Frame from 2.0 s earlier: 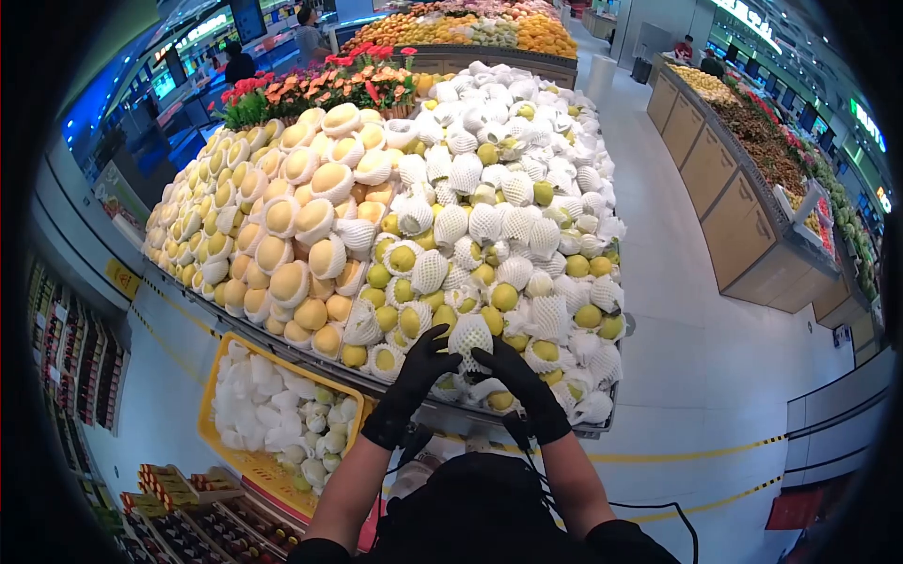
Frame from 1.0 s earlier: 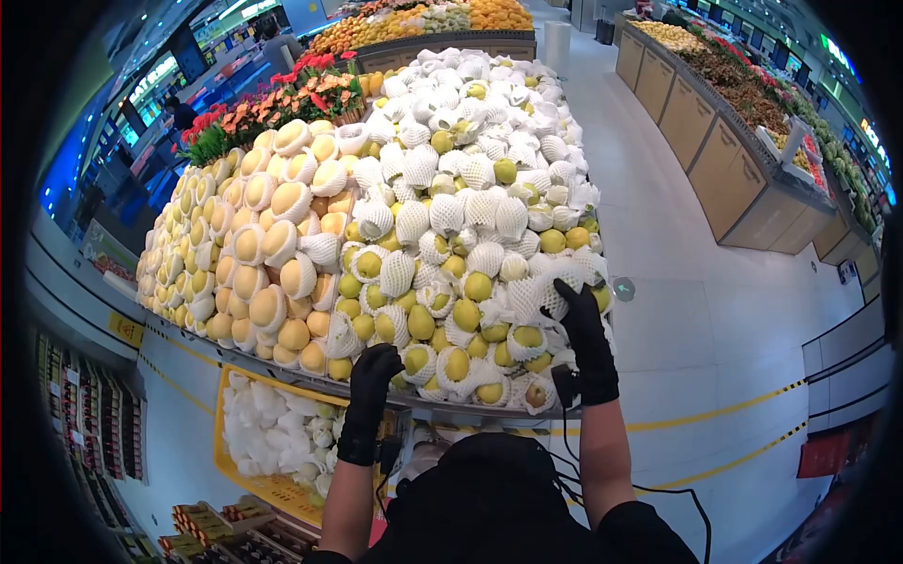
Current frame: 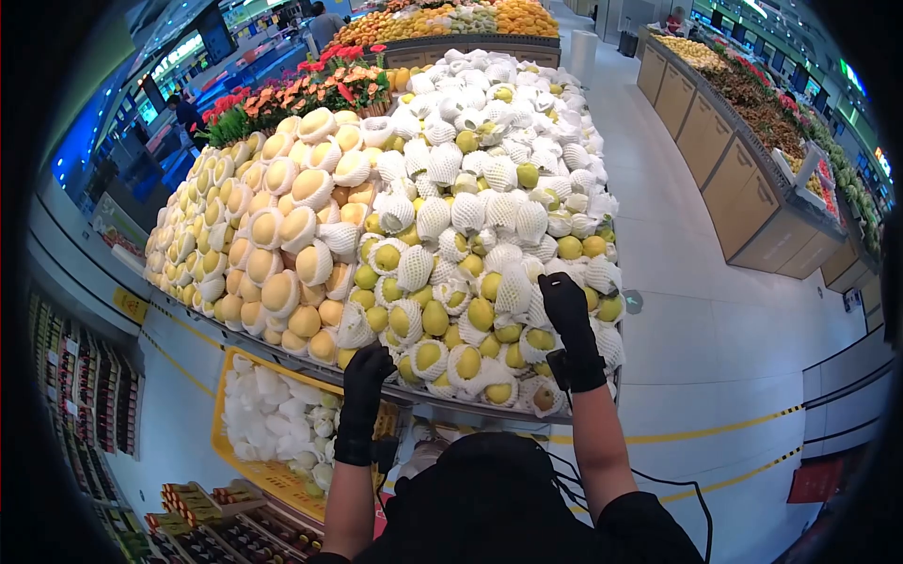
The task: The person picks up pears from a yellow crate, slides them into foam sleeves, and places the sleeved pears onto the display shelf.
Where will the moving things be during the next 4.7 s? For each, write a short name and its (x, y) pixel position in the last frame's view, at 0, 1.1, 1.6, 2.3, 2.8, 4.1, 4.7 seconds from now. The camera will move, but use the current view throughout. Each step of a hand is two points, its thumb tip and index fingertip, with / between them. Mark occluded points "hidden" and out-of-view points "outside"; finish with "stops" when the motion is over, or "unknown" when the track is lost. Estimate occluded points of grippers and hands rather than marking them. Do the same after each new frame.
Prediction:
pear in white foam sleeve: (562, 275) (520, 256) hidden hidden hidden hidden hidden
left hand: (380, 354)/(381, 348) (299, 419)/(314, 427) (266, 458)/(277, 467) (265, 468)/(272, 475) (263, 467)/(270, 473) (275, 476)/(278, 472) (278, 481)/(280, 476)
right hand: (540, 279)/(548, 283) (462, 337)/(476, 347) (402, 370)/(418, 381) (347, 426)/(361, 436) (321, 436)/(335, 446) (327, 425)/(325, 422) (330, 433)/(318, 424)

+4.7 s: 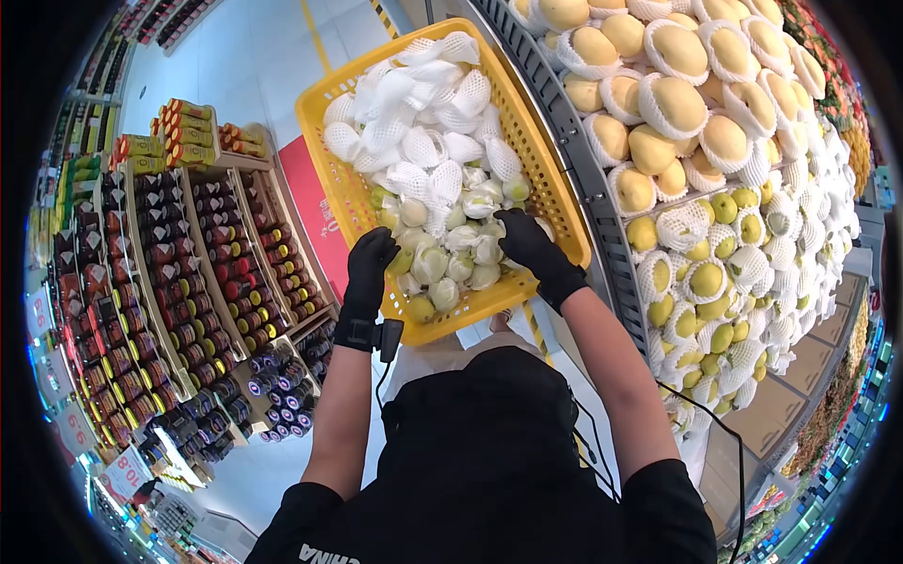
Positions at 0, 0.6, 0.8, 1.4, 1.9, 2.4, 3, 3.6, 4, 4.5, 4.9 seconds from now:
green pear in thin wrapper: hidden hidden (485, 249) (517, 222) (549, 258) (524, 272) (523, 297) (556, 316) (615, 364) (655, 394) (670, 398)
white foam net sleeve: (343, 141) (343, 141) (343, 141) (343, 141) (343, 141) (339, 140) (342, 139) (358, 158) (443, 210) (553, 262) (624, 341)
left hand: (379, 239)/(384, 229) (382, 238)/(389, 233) (384, 239)/(390, 233) (405, 207)/(408, 200) (366, 164)/(344, 146) (358, 165)/(350, 153) (357, 163)/(349, 144) (364, 189)/(368, 182) (442, 249)/(450, 244) (555, 310)/(555, 297) (616, 375)/(619, 357)
right hand: (503, 240)/(497, 216) (489, 254)/(479, 226) (486, 262)/(476, 237) (513, 230)/(515, 205) (547, 261)/(553, 240) (521, 277)/(532, 249) (514, 303)/(529, 276) (553, 326)/(563, 292) (617, 370)/(620, 340) (663, 400)/(662, 372) (675, 409)/(679, 374)

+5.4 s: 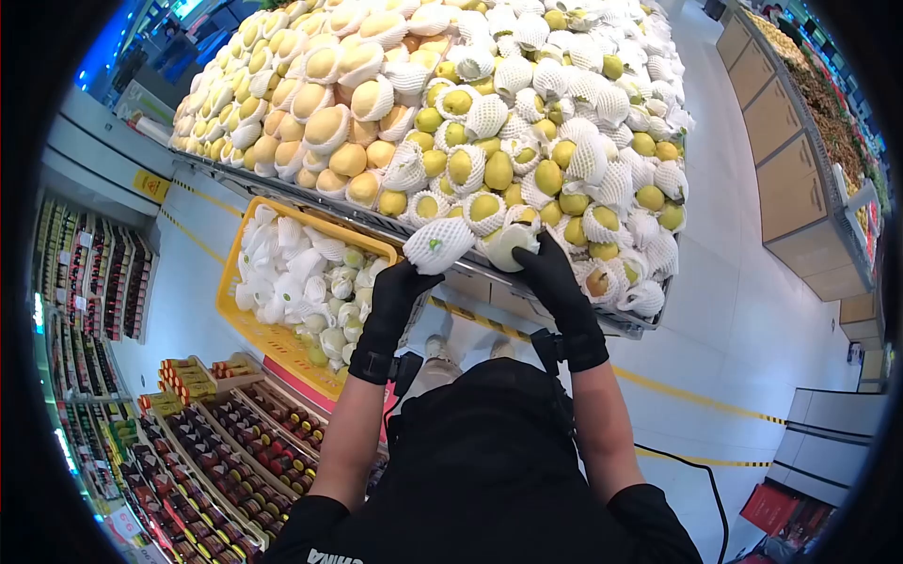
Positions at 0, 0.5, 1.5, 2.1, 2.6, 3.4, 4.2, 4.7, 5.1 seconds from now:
green pear in thin wrapper: (511, 247) (534, 227) (538, 186) (549, 196) (577, 201) (542, 183) (536, 181) (536, 188) (534, 189)
white foam net sleeve: (437, 245) (484, 217) (502, 159) (507, 156) (546, 178) (537, 173) (536, 174) (539, 182) (537, 183)
left hand: (434, 277)/(433, 263) (469, 235)/(467, 219) (510, 190)/(508, 169) (523, 185)/(478, 130) (525, 181)/(526, 162) (523, 170)/(530, 169) (499, 148)/(528, 161) (523, 193)/(524, 166) (532, 193)/(534, 162)
right hand: (517, 251)/(517, 228) (539, 238)/(540, 214) (526, 206)/(561, 172) (534, 218)/(568, 188) (591, 206)/(586, 198) (549, 206)/(570, 179) (561, 199)/(564, 197) (559, 209)/(567, 202) (561, 206)/(561, 204)

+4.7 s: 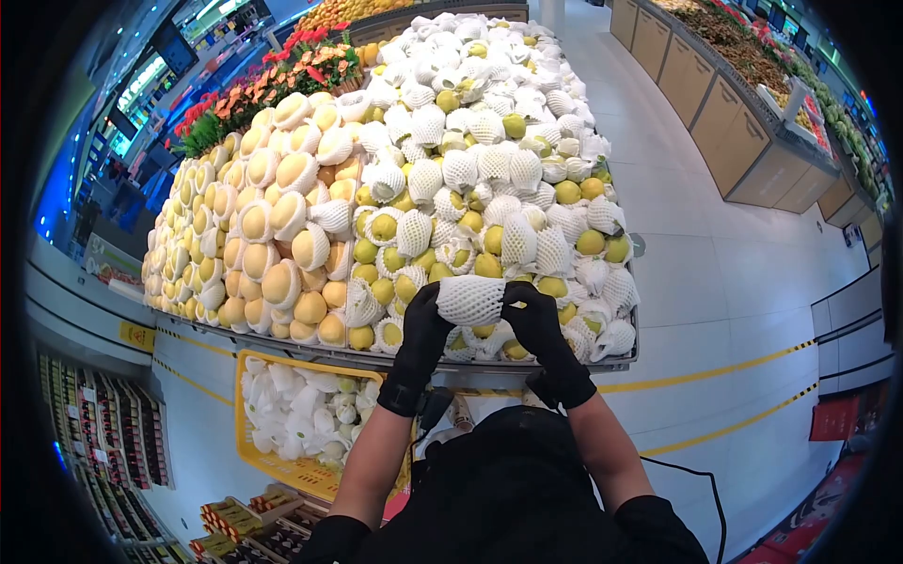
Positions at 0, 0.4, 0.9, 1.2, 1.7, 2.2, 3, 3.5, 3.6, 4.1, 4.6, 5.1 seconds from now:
green pear in thin wrapper: (471, 300) (470, 304) (488, 304) (502, 311) (480, 327) (453, 320) (433, 310) (442, 304) (444, 303) (467, 293) (526, 242) (492, 194)
white foam net sleeve: (470, 300) (469, 304) (485, 305) (499, 312) (477, 328) (451, 321) (433, 310) (442, 304) (444, 303) (467, 293) (526, 242) (492, 192)
left hand: (462, 310)/(455, 284) (467, 313)/(461, 280) (486, 309)/(482, 289) (501, 315)/(493, 298) (479, 332)/(469, 314) (450, 319)/(444, 302) (460, 330)/(438, 292) (435, 313)/(439, 295) (436, 313)/(435, 295) (440, 324)/(430, 298) (393, 340)/(391, 330) (395, 348)/(393, 337)
right hand: (499, 311)/(503, 302) (499, 307)/(500, 303) (514, 299)/(509, 297) (527, 302)/(521, 301) (506, 313)/(500, 313) (493, 312)/(484, 302) (446, 321)/(449, 295) (455, 296)/(449, 292) (454, 299)/(450, 291) (473, 297)/(460, 282) (526, 252)/(525, 235) (477, 202)/(505, 183)

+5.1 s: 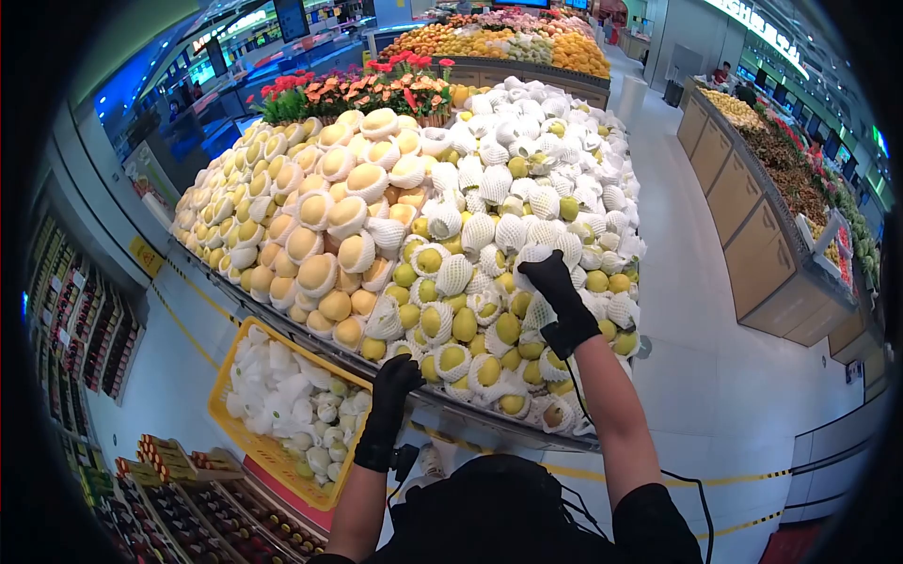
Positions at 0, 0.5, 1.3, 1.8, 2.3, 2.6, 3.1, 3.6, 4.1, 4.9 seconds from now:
green pear in thin wrapper: (535, 264) (530, 264) (518, 277) (511, 269) (507, 281) (504, 288) stops
white foam net sleeve: (535, 262) (530, 263) (517, 275) (511, 268) (507, 280) (504, 288) stops
left hand: (409, 367)/(409, 357) (409, 367)/(407, 358) (433, 387)/(434, 382) (387, 413)/(387, 406) (356, 434)/(359, 435) (344, 455)/(343, 456) (287, 448)/(294, 449) (274, 445)/(275, 439) (283, 434)/(288, 433) (335, 418)/(317, 398)
right hand: (520, 266)/(548, 257) (514, 264)/(539, 251) (491, 286)/(519, 272) (493, 268)/(514, 264) (492, 278)/(503, 287) (477, 329)/(485, 341) (413, 372)/(416, 386) (354, 404)/(351, 407) (337, 406)/(340, 411) (339, 409)/(343, 414)

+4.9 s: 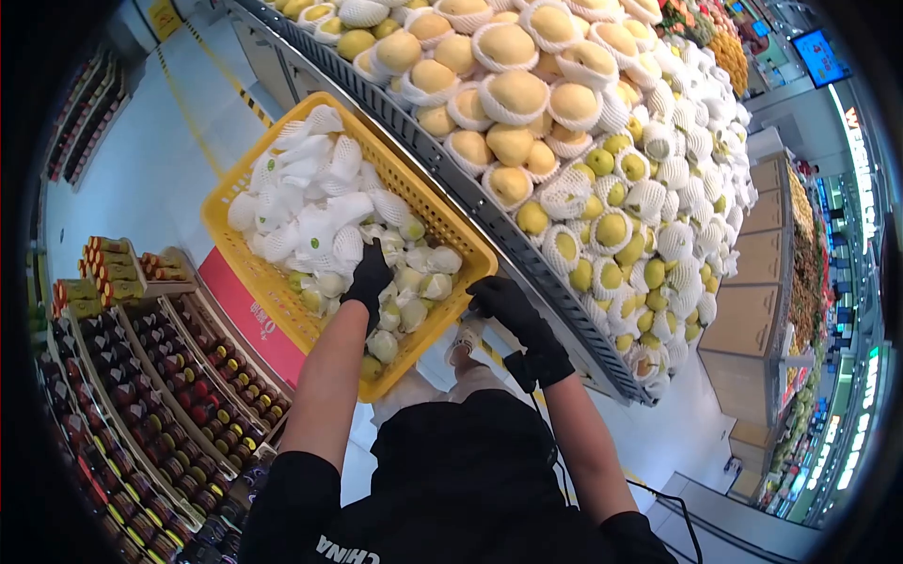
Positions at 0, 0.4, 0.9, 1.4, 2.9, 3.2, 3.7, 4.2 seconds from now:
green pear in thin wrapper: (389, 251) (392, 257) (396, 248) (425, 263) (578, 291) (600, 305) (559, 309) (509, 290)
left hand: (392, 269)/(376, 235) (399, 275)/(387, 250) (411, 261)/(393, 241) (433, 273)/(425, 266) (548, 292)/(542, 276) (561, 310)/(557, 296) (549, 323)/(538, 298) (479, 280)/(496, 293)
right hand: (476, 288)/(469, 292) (473, 290)/(465, 295) (466, 289)/(460, 295) (454, 272)/(447, 270) (597, 283)/(568, 277) (617, 299)/(588, 295) (594, 309)/(567, 301) (526, 295)/(504, 284)

